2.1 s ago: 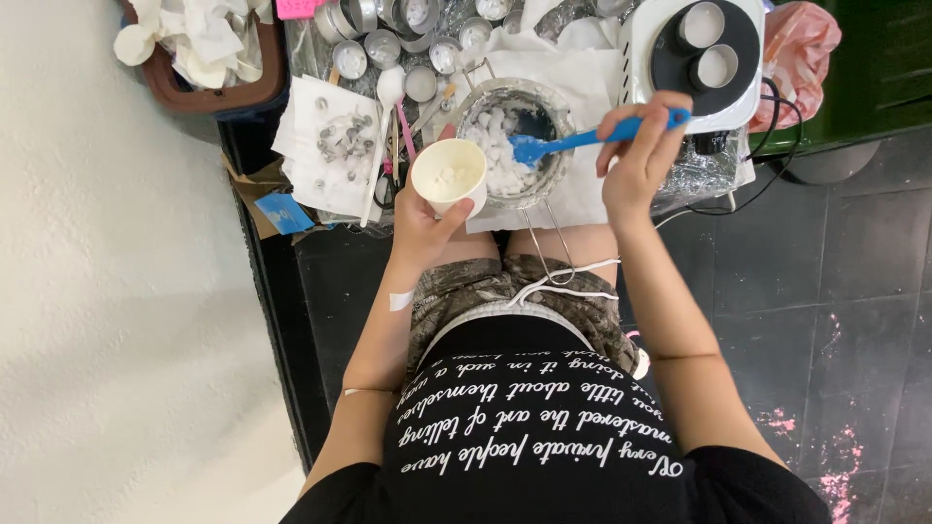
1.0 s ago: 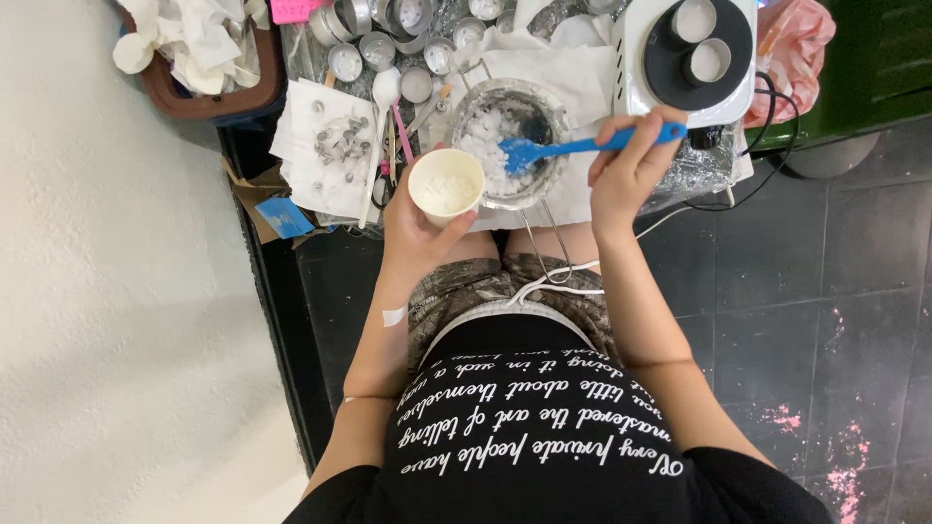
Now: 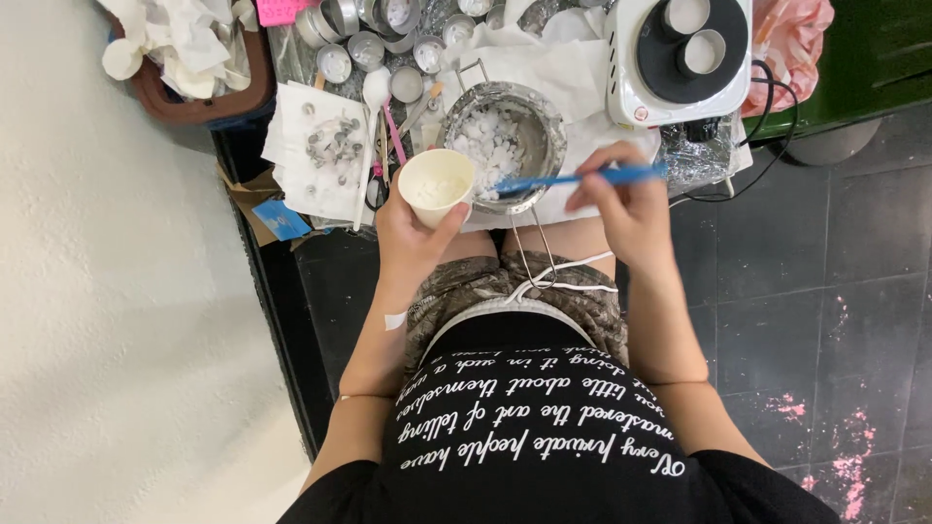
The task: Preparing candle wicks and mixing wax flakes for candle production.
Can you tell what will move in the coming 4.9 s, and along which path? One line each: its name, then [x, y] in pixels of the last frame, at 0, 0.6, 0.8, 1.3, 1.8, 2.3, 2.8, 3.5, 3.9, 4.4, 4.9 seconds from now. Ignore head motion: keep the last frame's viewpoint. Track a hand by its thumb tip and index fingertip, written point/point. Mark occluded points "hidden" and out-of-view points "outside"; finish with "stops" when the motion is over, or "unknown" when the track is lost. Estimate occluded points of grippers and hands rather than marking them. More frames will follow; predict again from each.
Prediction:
white paper cup: [437, 186] [438, 186] [438, 188] [439, 183] [435, 183] [433, 182] [437, 185] [432, 185] [462, 212] [469, 214] [474, 211]
blue silicone spatula: [574, 179] [591, 155] [541, 152] [547, 125] [532, 110] [527, 132] [544, 117] [585, 104] [598, 129] [584, 177] [611, 163]
metal wax melting pot with wire handle: [501, 144] [501, 144] [501, 144] [501, 144] [508, 143] [515, 142] [524, 145] [528, 142] stops
left hand: [465, 203]/[431, 154] [457, 199]/[436, 157] [456, 200]/[436, 157] [455, 196]/[442, 153] [443, 193]/[437, 153] [431, 191]/[438, 161] [439, 195]/[443, 167] [436, 196]/[441, 158] [474, 230]/[456, 167] [480, 230]/[467, 171] [491, 229]/[465, 164]
right hand: [619, 163]/[608, 168] [627, 145]/[615, 146] [582, 157]/[576, 153] [597, 105]/[579, 117] [551, 79]/[546, 102] [554, 99]/[548, 120] [537, 100]/[537, 125] [594, 80]/[584, 96] [615, 106]/[611, 116] [634, 178]/[622, 171] [651, 130]/[651, 122]

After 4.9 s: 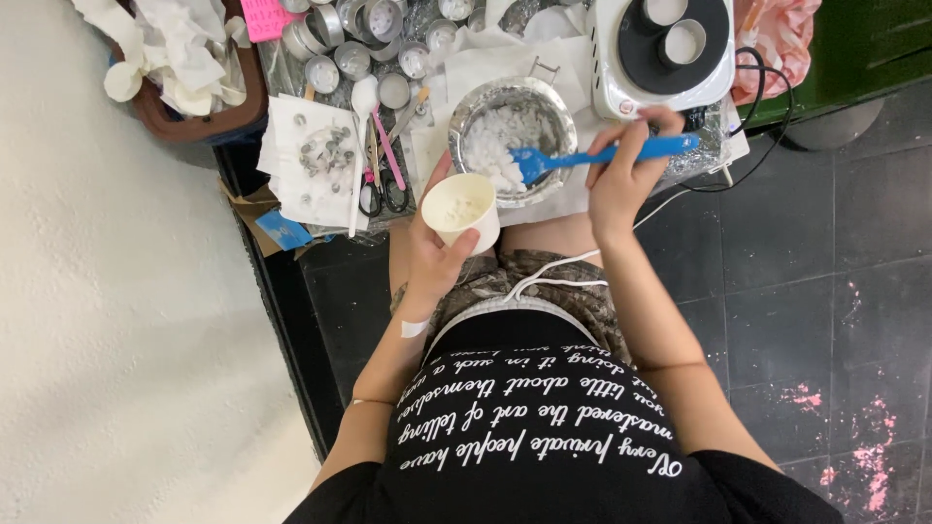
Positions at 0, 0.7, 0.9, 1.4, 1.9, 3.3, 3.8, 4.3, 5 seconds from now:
white paper cup: [462, 211] [468, 165] [496, 154] [472, 166] [462, 175] [470, 147] [460, 152] [489, 152] [469, 153]
blue silicone spatula: [597, 156] [642, 138] [597, 182] [573, 153] [589, 150] [583, 151] [594, 154] [636, 161] [591, 139]
left hand: [479, 228]/[450, 165] [499, 195]/[444, 135] [526, 188]/[474, 117] [502, 196]/[455, 133] [484, 207]/[450, 144] [495, 179]/[451, 115] [478, 178]/[443, 122] [511, 188]/[467, 118] [490, 189]/[446, 122]
right hand: [635, 119]/[635, 112] [721, 120]/[702, 114] [678, 206]/[673, 174] [583, 173]/[579, 158] [649, 121]/[623, 137] [606, 138]/[604, 141] [655, 130]/[630, 145] [699, 176]/[675, 168] [630, 151]/[621, 142]

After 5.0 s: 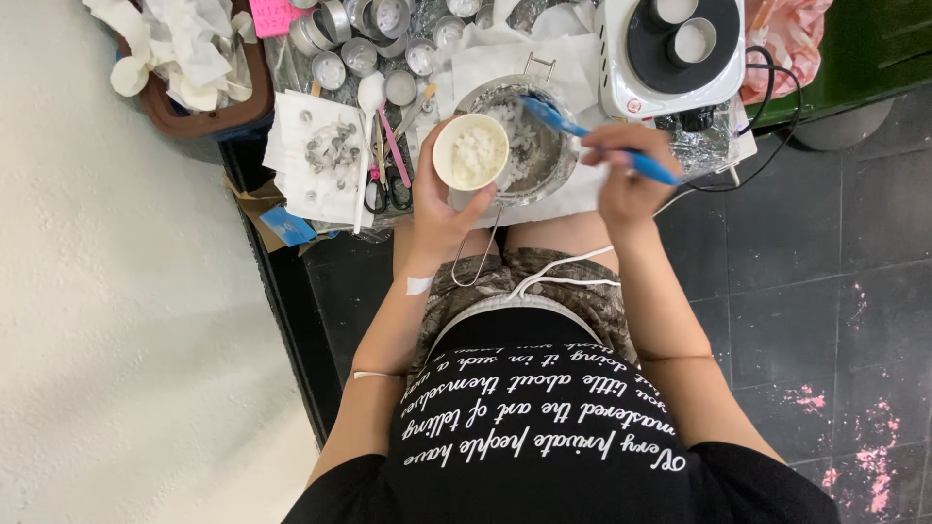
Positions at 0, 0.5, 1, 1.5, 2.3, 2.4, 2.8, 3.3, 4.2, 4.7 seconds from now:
white paper cup: [472, 153] [463, 158] [468, 166] [493, 159] [469, 153] [463, 154] [451, 153] [454, 155] [467, 157] [492, 160]
blue silicone spatula: [594, 140] [588, 146] [627, 139] [624, 182] [588, 149] [591, 150] [605, 145] [583, 146] [638, 140] [632, 174]
left hand: [493, 189]/[450, 122] [477, 189]/[443, 127] [494, 198]/[446, 131] [518, 188]/[468, 123] [491, 189]/[446, 125] [487, 187]/[441, 125] [477, 185]/[426, 122] [471, 185]/[435, 127] [493, 190]/[445, 126] [515, 192]/[469, 126]
right hand: [633, 152]/[624, 142] [639, 110]/[616, 128] [711, 117]/[676, 129] [679, 212]/[667, 187] [635, 112]/[613, 126] [641, 119]/[619, 129] [679, 129]/[654, 139] [625, 115]/[613, 125] [722, 132]/[686, 135] [714, 200]/[686, 178]

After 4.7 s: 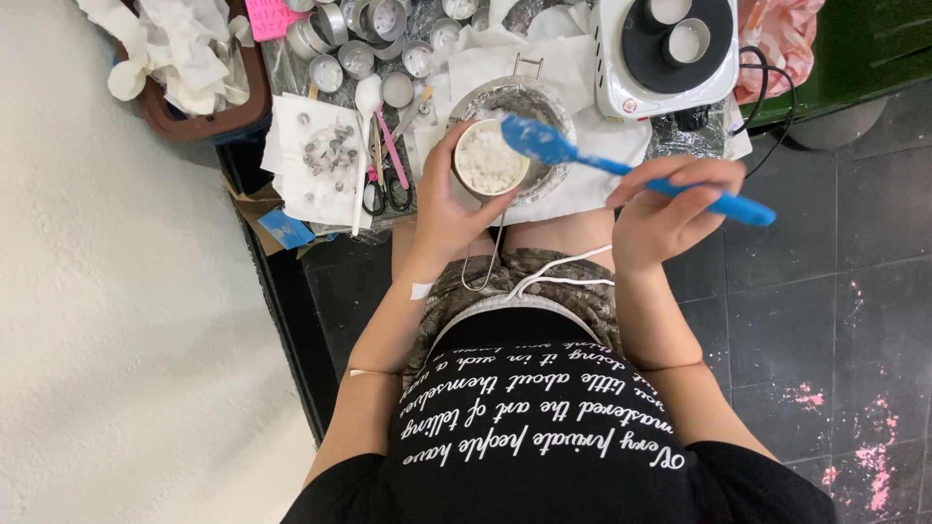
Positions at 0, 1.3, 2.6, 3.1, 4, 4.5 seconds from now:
white paper cup: [489, 159] [448, 155] [465, 155] [445, 163] [470, 156] [457, 159]
blue silicone spatula: [629, 172] [613, 146] [584, 162] [590, 155] [633, 165] [580, 161]
left hand: [513, 191]/[466, 124] [480, 191]/[425, 122] [484, 195]/[451, 124] [470, 200]/[424, 132] [493, 192]/[451, 123] [477, 196]/[438, 127]
right hand: [711, 197]/[683, 175] [693, 132]/[659, 141] [626, 136]/[605, 152] [666, 144]/[633, 153] [703, 196]/[671, 175] [608, 135]/[589, 157]

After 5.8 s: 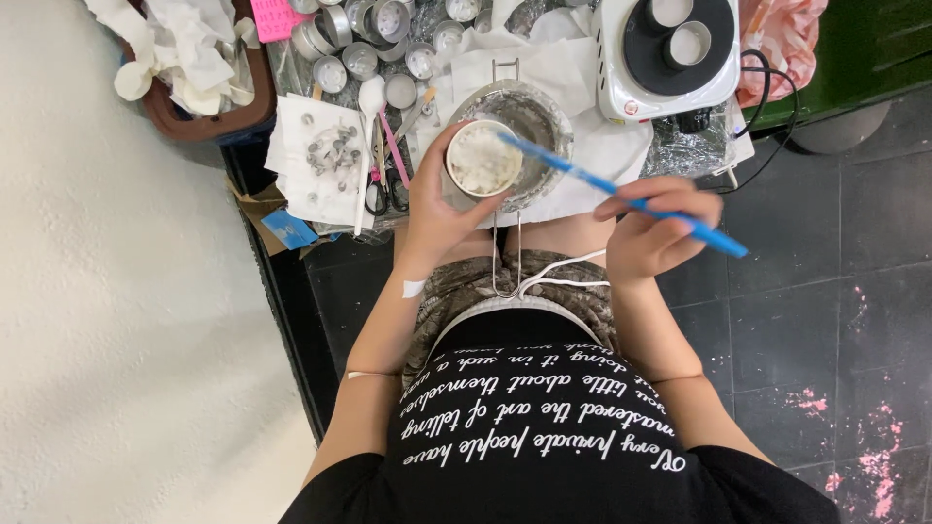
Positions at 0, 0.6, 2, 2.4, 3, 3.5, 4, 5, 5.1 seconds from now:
white paper cup: [482, 160] [466, 164] [444, 169] [441, 173] [443, 178] [447, 170] stops
blue silicone spatula: [612, 189] [584, 159] [546, 160] [543, 151] [550, 147] [583, 142] [592, 153] [552, 166] [566, 175]
left hand: [505, 193]/[462, 125] [490, 201]/[447, 135] [463, 202]/[424, 143] [458, 203]/[424, 143] [448, 210]/[425, 148] [457, 205]/[431, 139] [454, 203]/[427, 138] [460, 207]/[435, 140] [459, 206]/[436, 141]
right hand: [671, 235]/[651, 203] [614, 127]/[614, 133] [550, 139]/[557, 151] [547, 121]/[562, 125] [556, 118]/[573, 122] [580, 131]/[590, 123] [579, 153]/[593, 145] [561, 149]/[569, 143] [565, 171]/[572, 163]

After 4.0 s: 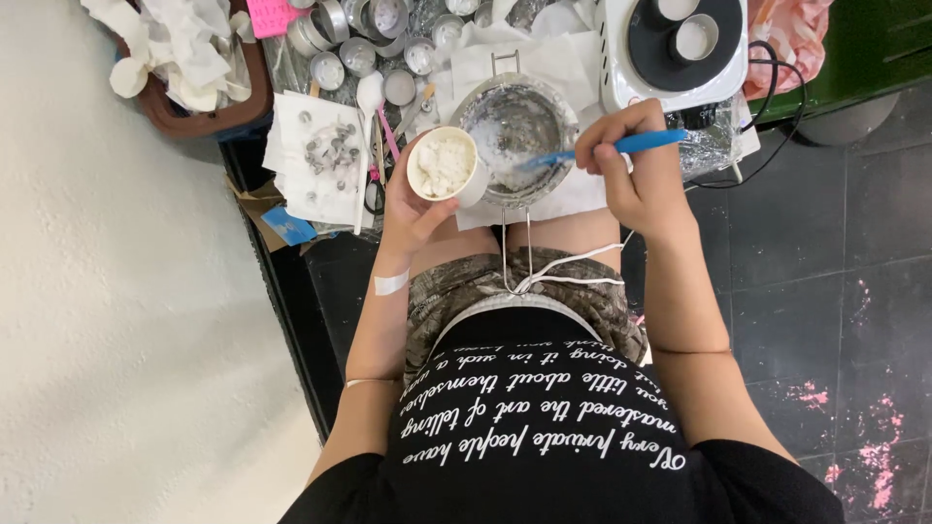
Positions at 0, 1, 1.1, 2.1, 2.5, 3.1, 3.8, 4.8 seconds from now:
white paper cup: [446, 166] [451, 166] [452, 167] [451, 165] [455, 167] [450, 170] [494, 161] [473, 180]
blue silicone spatula: [597, 150] [556, 162] [570, 172] [569, 151] [599, 117] [615, 148] [660, 158] [590, 168]
left hand: [456, 200]/[429, 132] [462, 203]/[437, 135] [461, 202]/[438, 135] [461, 206]/[439, 134] [466, 203]/[443, 134] [470, 207]/[438, 135] [515, 197]/[477, 125] [488, 217]/[462, 147]
right hand: [584, 150]/[599, 141] [565, 145]/[574, 139] [570, 168]/[577, 159] [570, 138]/[583, 132] [605, 86]/[609, 91] [669, 123]/[660, 123] [708, 184]/[703, 164] [636, 148]/[622, 150]

